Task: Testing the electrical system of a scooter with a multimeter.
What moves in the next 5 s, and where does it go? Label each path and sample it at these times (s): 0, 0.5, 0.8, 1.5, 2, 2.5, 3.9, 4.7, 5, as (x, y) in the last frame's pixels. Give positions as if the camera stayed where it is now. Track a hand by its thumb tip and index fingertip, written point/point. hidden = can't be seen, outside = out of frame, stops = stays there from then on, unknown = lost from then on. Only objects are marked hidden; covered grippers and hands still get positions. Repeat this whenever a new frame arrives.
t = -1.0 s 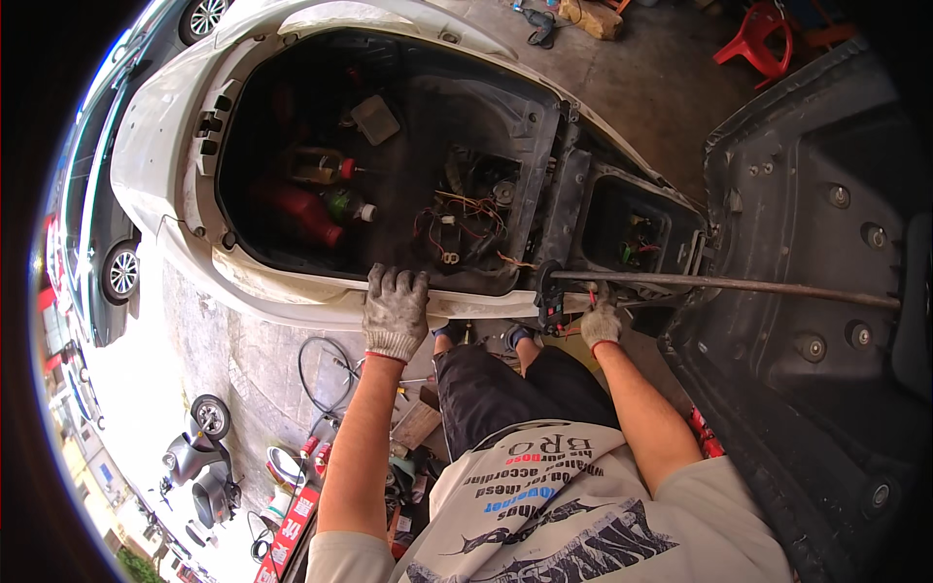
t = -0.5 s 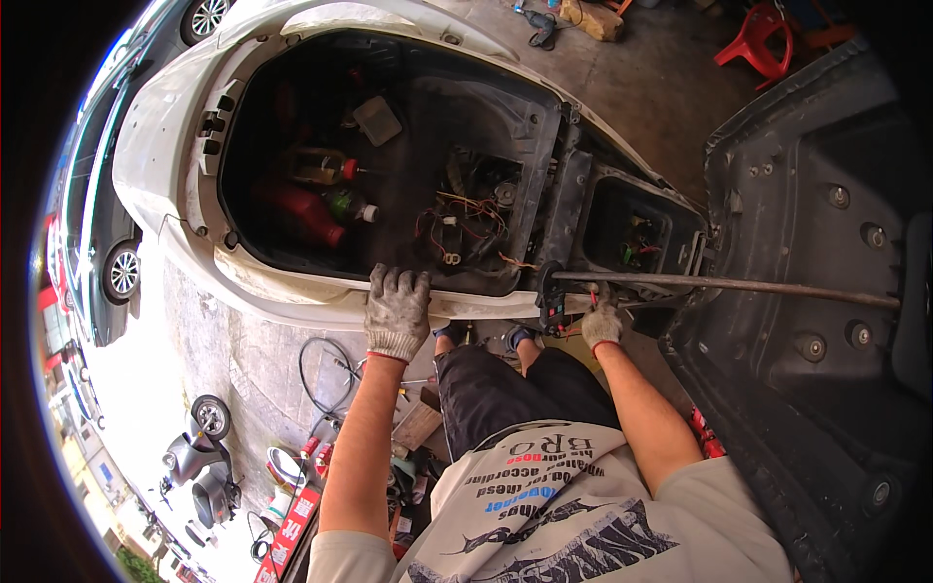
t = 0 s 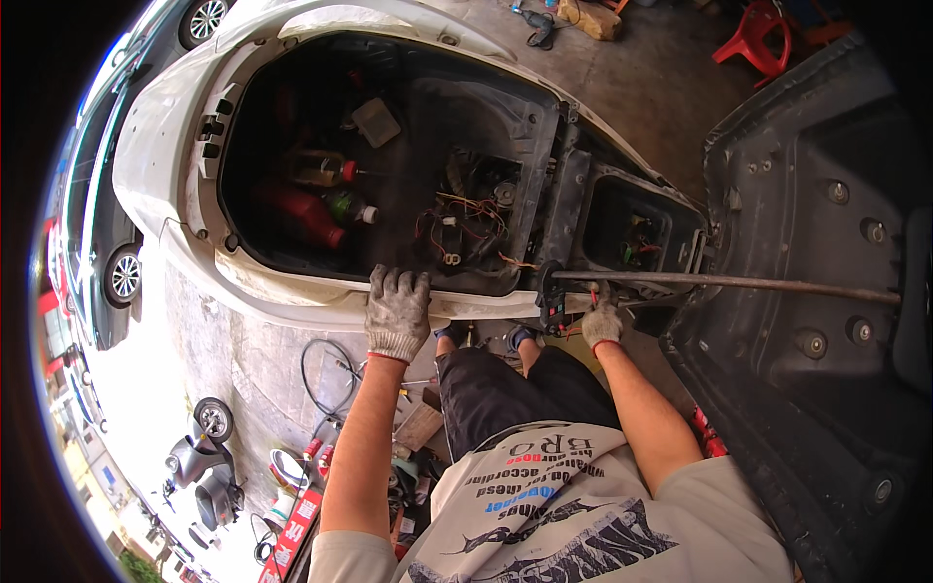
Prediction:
red multimeter test probe with lead: (593, 297) (593, 298) (593, 298) (617, 326) (590, 410) (573, 413) (560, 412) stops
right hand: (589, 307)/(606, 279) (588, 310)/(605, 281) (589, 308)/(604, 279) (611, 335)/(630, 320) (596, 408)/(600, 401) (589, 412)/(587, 409) (580, 409)/(576, 411) (583, 413)/(581, 412) (580, 403)/(579, 402)

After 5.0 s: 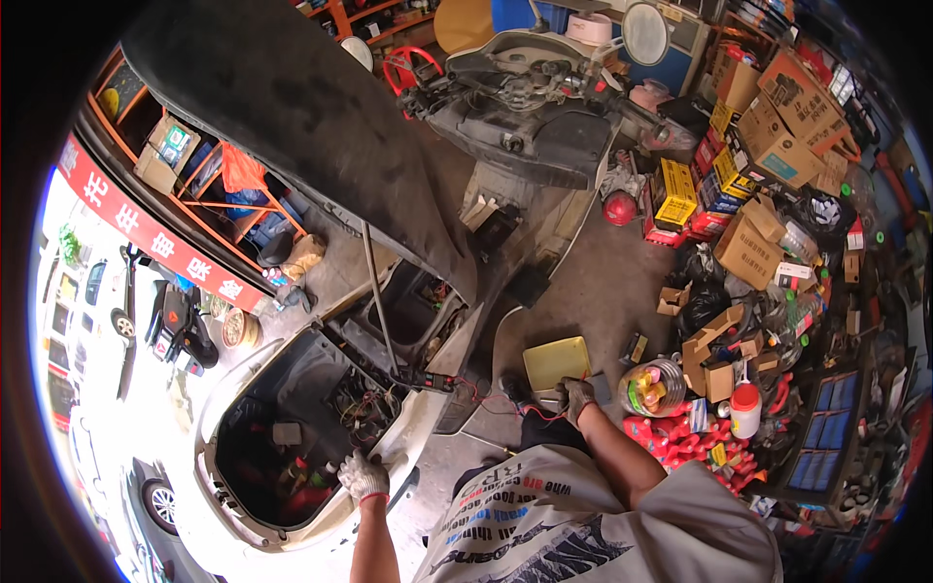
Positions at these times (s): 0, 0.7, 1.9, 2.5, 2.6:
left hand: (374, 457)/(363, 457) (377, 460)/(361, 456) (408, 391)/(409, 381) (379, 396)/(385, 388) (375, 400)/(381, 392)
right hand: (562, 378)/(559, 378) (545, 371)/(544, 372) (414, 397)/(409, 391) (418, 414)/(405, 398) (431, 420)/(414, 409)

